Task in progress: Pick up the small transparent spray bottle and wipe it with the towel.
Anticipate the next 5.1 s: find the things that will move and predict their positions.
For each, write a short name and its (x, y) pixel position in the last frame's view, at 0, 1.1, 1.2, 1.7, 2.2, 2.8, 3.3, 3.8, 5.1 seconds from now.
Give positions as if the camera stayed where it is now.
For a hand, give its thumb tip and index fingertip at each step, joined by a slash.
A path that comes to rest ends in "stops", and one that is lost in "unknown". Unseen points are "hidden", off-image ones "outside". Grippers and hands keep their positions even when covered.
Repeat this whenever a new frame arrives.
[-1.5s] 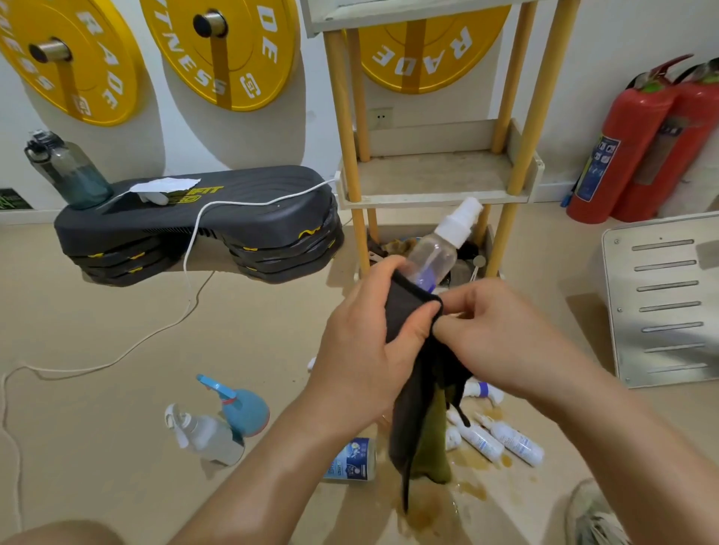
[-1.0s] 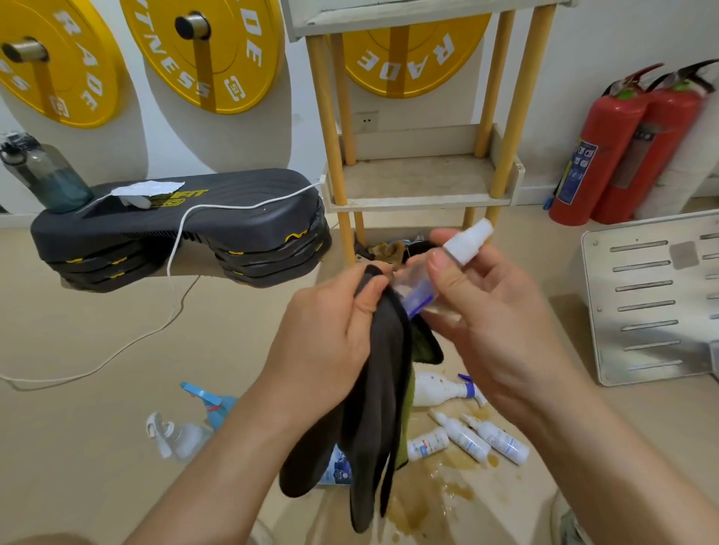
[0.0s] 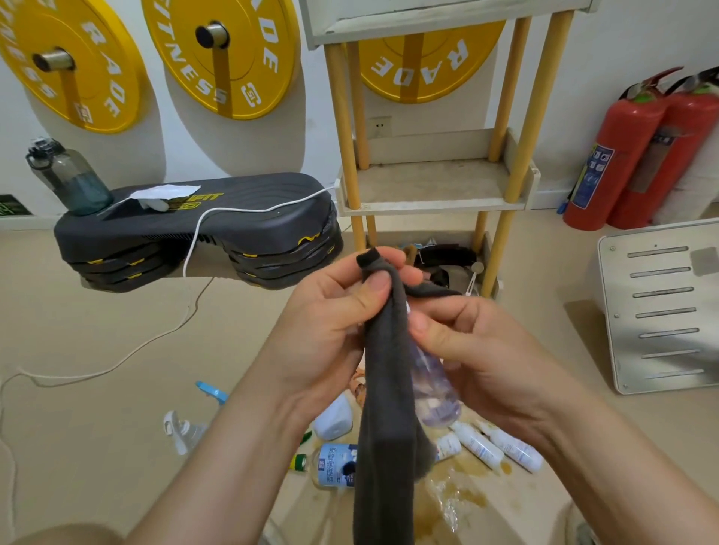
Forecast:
small transparent spray bottle: (429, 380) (410, 322) (394, 332) (456, 303) (449, 318) (408, 349) (361, 308) (329, 297) (352, 284)
gray and green towel: (388, 405) (405, 405) (402, 428) (429, 414) (394, 388) (430, 439) (372, 394) (387, 379) (372, 384)
left hand: (402, 280)/(412, 262) (368, 288)/(404, 284) (352, 286)/(388, 275) (435, 336)/(443, 293) (398, 256)/(421, 238) (427, 311)/(441, 326) (380, 260)/(374, 299) (328, 250)/(363, 261) (366, 256)/(366, 273)
right hand: (399, 327)/(379, 328) (386, 305)/(404, 296) (362, 327)/(381, 317) (462, 262)/(441, 265) (451, 264)/(437, 278) (431, 299)/(409, 296) (376, 338)/(345, 325) (364, 331)/(365, 265) (375, 315)/(345, 315)

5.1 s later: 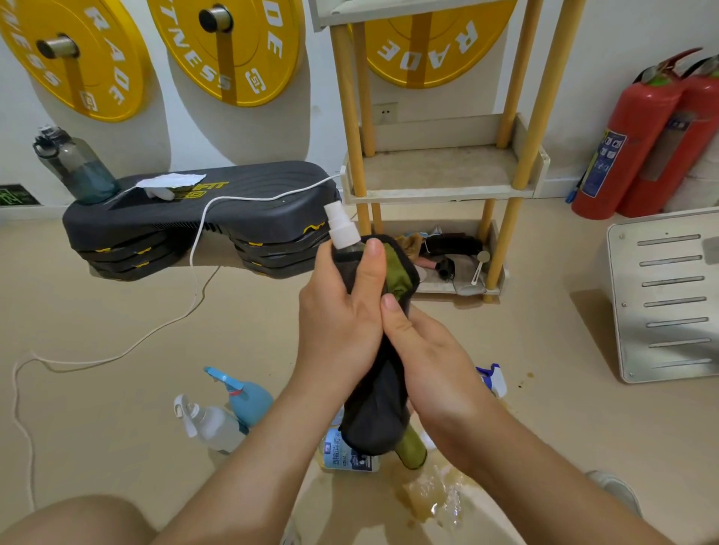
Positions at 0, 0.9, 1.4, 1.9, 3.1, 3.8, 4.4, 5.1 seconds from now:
small transparent spray bottle: (359, 267) (415, 261) (459, 266) (416, 326) (375, 337) (398, 346) (382, 322) (249, 353)
gray and green towel: (380, 365) (424, 398) (393, 378) (366, 349) (343, 383) (337, 407) (337, 413) (358, 427)
left hand: (374, 238)/(374, 256) (408, 288)/(406, 250) (370, 272)/(408, 245) (341, 208)/(385, 227) (305, 205)/(322, 257) (315, 241)/(319, 298) (363, 268)/(367, 294) (238, 339)/(242, 334)
right hand: (383, 298)/(353, 299) (391, 324)/(403, 339) (447, 234)/(425, 239) (393, 278)/(391, 313) (364, 286)/(357, 326) (374, 324)/(363, 342) (362, 324)/(364, 299) (326, 360)/(321, 380)

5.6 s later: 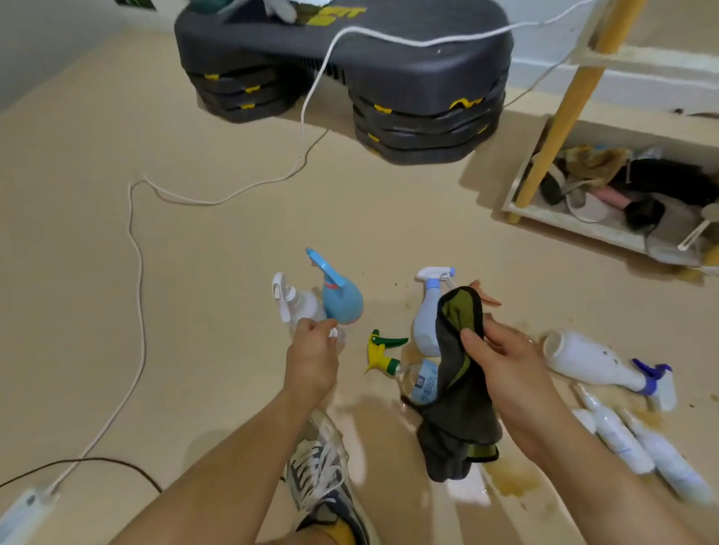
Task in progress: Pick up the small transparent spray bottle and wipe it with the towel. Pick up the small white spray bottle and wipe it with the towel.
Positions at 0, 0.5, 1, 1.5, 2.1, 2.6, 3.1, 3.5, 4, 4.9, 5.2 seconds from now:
gray and green towel: (458, 388) (446, 385) (592, 436) (616, 475) (642, 445) outside outside outside outside outside outside
small white spray bottle: (583, 421) (583, 421) (583, 421) (586, 421) (609, 393) outside outside outside hidden hidden hidden
left hand: (328, 335)/(337, 326) (327, 331)/(333, 311) (438, 389)/(448, 395) (555, 417)/(551, 402) (602, 409)/(583, 384) outside outside outside outside outside outside
right hand: (463, 327)/(446, 318) (471, 349)/(454, 341) (593, 364)/(592, 374) (677, 464)/(653, 458) outside/(715, 389) outside outside outside outside outside outside

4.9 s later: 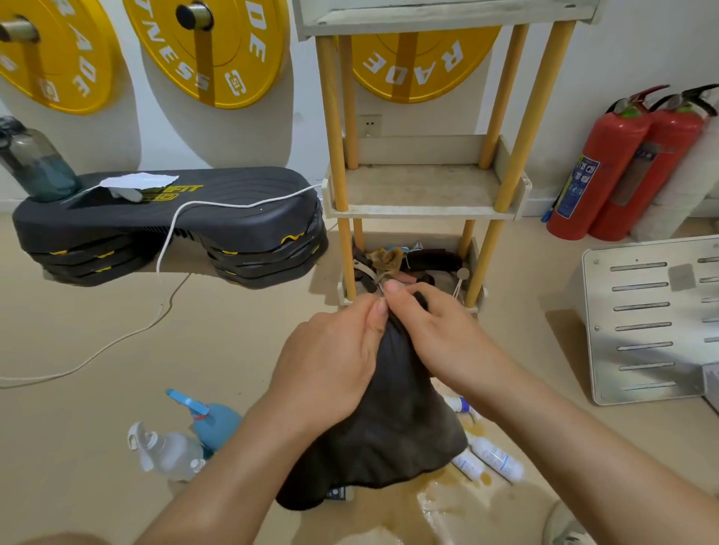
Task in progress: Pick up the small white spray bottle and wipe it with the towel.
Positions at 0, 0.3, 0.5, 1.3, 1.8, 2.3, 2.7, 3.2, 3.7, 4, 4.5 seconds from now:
gray and green towel: (382, 416) (373, 372) (355, 352) (387, 359) (327, 341) (393, 328) (349, 325) (319, 339) (358, 325) (346, 332) (354, 372)
small white spray bottle: hidden hidden hidden hidden (306, 313) (352, 259) (320, 276) (297, 278) (330, 283) (320, 256) (411, 261)
left hand: (388, 302)/(391, 318) (394, 310)/(386, 283) (345, 272)/(328, 246) (359, 309)/(349, 246) (417, 350)/(417, 315) (376, 309)/(391, 313) (346, 272)/(361, 273) (306, 232)/(321, 257) (379, 306)/(358, 279) (361, 277)/(325, 255) (334, 268)/(349, 291)
right hand: (383, 280)/(375, 305) (424, 257)/(401, 266) (420, 266)/(395, 264) (423, 271)/(406, 280) (405, 272)/(361, 290) (409, 242)/(377, 260) (322, 337)/(323, 292) (316, 359)/(312, 310) (348, 371)/(343, 308) (372, 360)/(338, 308) (415, 262)/(382, 265)

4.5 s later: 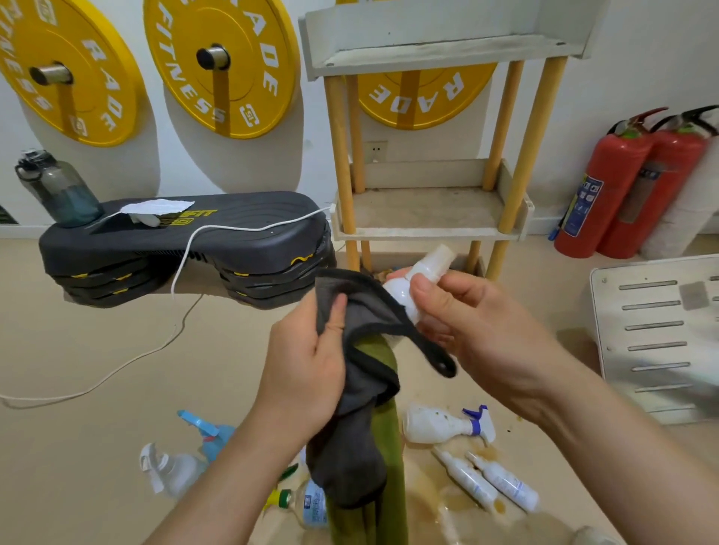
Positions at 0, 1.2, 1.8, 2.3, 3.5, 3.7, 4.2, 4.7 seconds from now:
gray and green towel: (359, 393) (311, 389) (299, 359) (328, 392) (328, 423) (316, 430) (365, 420) (367, 451)
small white spray bottle: (411, 288) (332, 401) (365, 350) (363, 362) (361, 371) (364, 350) (371, 327) (355, 338)
left hand: (340, 293)/(355, 314) (243, 265)/(248, 293) (258, 265)/(301, 264) (326, 280)/(323, 312) (295, 283)/(299, 336) (284, 287)/(314, 321) (336, 292)/(382, 322) (344, 287)/(372, 305)
right hand: (416, 287)/(386, 290) (300, 392)/(303, 334) (347, 319)/(336, 345) (332, 342)/(340, 350) (343, 355)/(356, 375) (345, 378)/(359, 332) (374, 303)/(382, 319) (354, 313)/(357, 322)

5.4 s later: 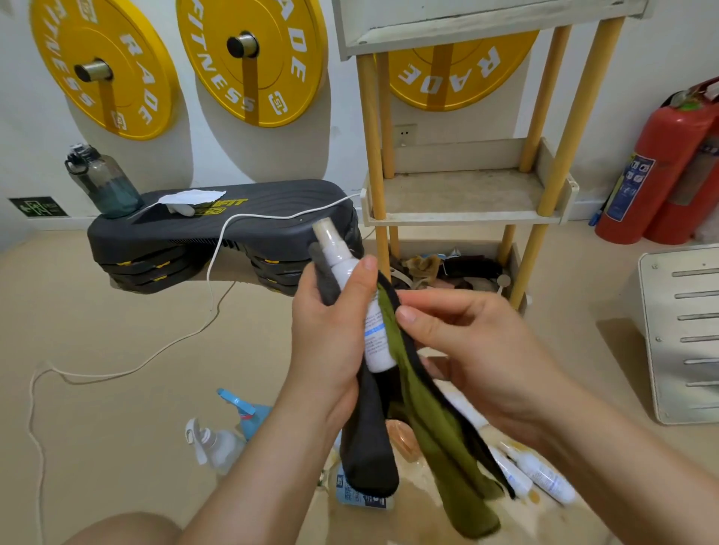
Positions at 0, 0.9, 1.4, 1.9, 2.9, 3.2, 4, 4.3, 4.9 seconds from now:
gray and green towel: (410, 399) (419, 367) (457, 417) (472, 440) (485, 401) (513, 452) (512, 463) (455, 436) (446, 470)
small white spray bottle: (359, 301) (385, 284) (396, 323) (409, 347) (390, 331) (397, 336) (405, 324) (413, 332) (385, 340)
left hand: (375, 259)/(366, 264) (340, 232)/(356, 245) (405, 272)/(356, 313) (421, 302)/(400, 340) (363, 311)/(367, 292) (409, 325)/(411, 309) (369, 273)/(373, 312) (415, 313)/(422, 322) (379, 273)/(370, 312)
right hand: (394, 319)/(375, 305) (416, 278)/(382, 304) (383, 368)/(398, 324) (416, 396)/(407, 368) (465, 267)/(503, 325) (414, 302)/(419, 350) (435, 291)/(432, 338) (428, 288)/(418, 334) (363, 387)/(376, 318)

